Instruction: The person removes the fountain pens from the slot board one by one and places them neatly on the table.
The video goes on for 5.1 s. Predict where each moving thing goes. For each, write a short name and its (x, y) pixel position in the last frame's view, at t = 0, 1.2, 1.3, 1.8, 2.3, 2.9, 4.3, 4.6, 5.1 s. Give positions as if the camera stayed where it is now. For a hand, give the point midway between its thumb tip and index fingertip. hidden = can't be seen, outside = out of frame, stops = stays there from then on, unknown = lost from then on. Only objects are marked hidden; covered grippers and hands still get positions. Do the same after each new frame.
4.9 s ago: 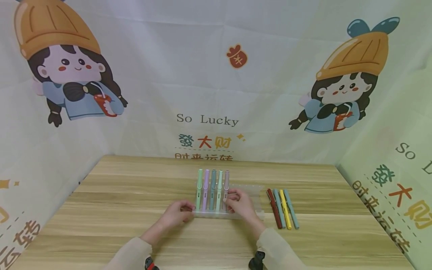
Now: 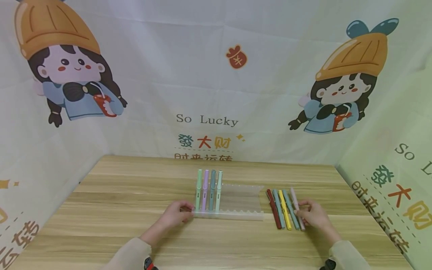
right hand: (286, 204) (287, 205) (287, 205) (284, 200) (264, 198) (243, 198) (216, 191) stops

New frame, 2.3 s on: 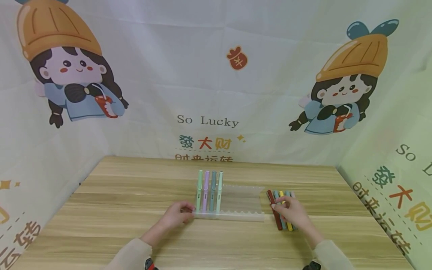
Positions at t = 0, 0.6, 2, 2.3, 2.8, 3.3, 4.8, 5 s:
pale mint fountain pen: (219, 191) (219, 191) (219, 191) (219, 191) (219, 191) (220, 189) (253, 189) (260, 190)
right hand: (265, 199) (244, 198) (217, 191) (215, 192) (215, 190) (216, 188) (247, 186) (253, 187)

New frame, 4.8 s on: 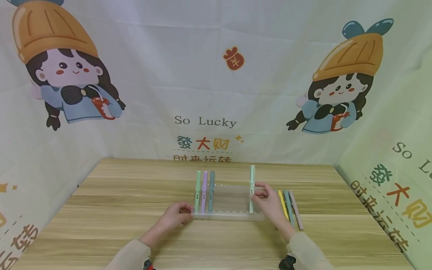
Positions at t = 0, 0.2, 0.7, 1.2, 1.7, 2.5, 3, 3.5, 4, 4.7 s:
pale mint fountain pen: (252, 189) (258, 190) (275, 193) (287, 195) (297, 200) (306, 210) (305, 211) stops
right hand: (245, 186) (251, 187) (266, 190) (278, 191) (287, 196) (295, 204) (294, 205) (292, 205) (291, 204) (288, 199)

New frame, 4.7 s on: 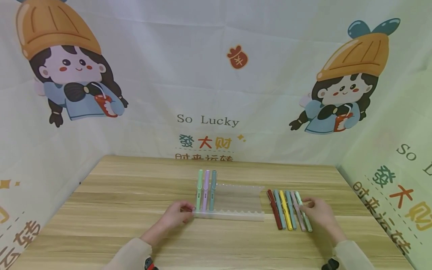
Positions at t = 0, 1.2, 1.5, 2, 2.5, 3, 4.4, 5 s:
gray-blue fountain pen: (213, 191) (213, 191) (213, 191) (213, 191) (213, 191) (213, 191) (213, 190) (222, 187)
right hand: (290, 199) (249, 200) (241, 199) (227, 198) (218, 194) (212, 191) (209, 188) (216, 183)

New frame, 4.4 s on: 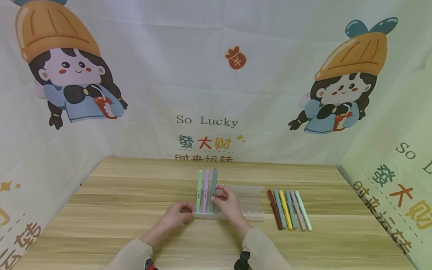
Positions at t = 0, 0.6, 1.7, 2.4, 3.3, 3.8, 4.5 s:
gray-blue fountain pen: (213, 191) (221, 187) (248, 192) (267, 193) (294, 196) (306, 198) (312, 208)
right hand: (209, 189) (216, 183) (241, 187) (258, 189) (283, 190) (294, 192) (300, 201)

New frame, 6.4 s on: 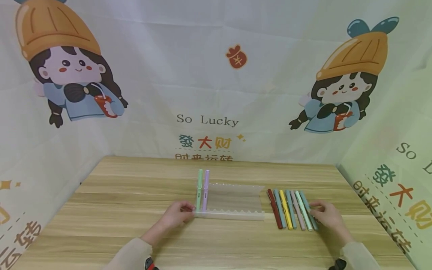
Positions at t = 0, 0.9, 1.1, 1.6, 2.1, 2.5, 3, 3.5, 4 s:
right hand: (299, 203) (276, 199) (268, 200) (247, 203) (226, 203) (218, 197) (210, 191) (204, 190) (202, 190)

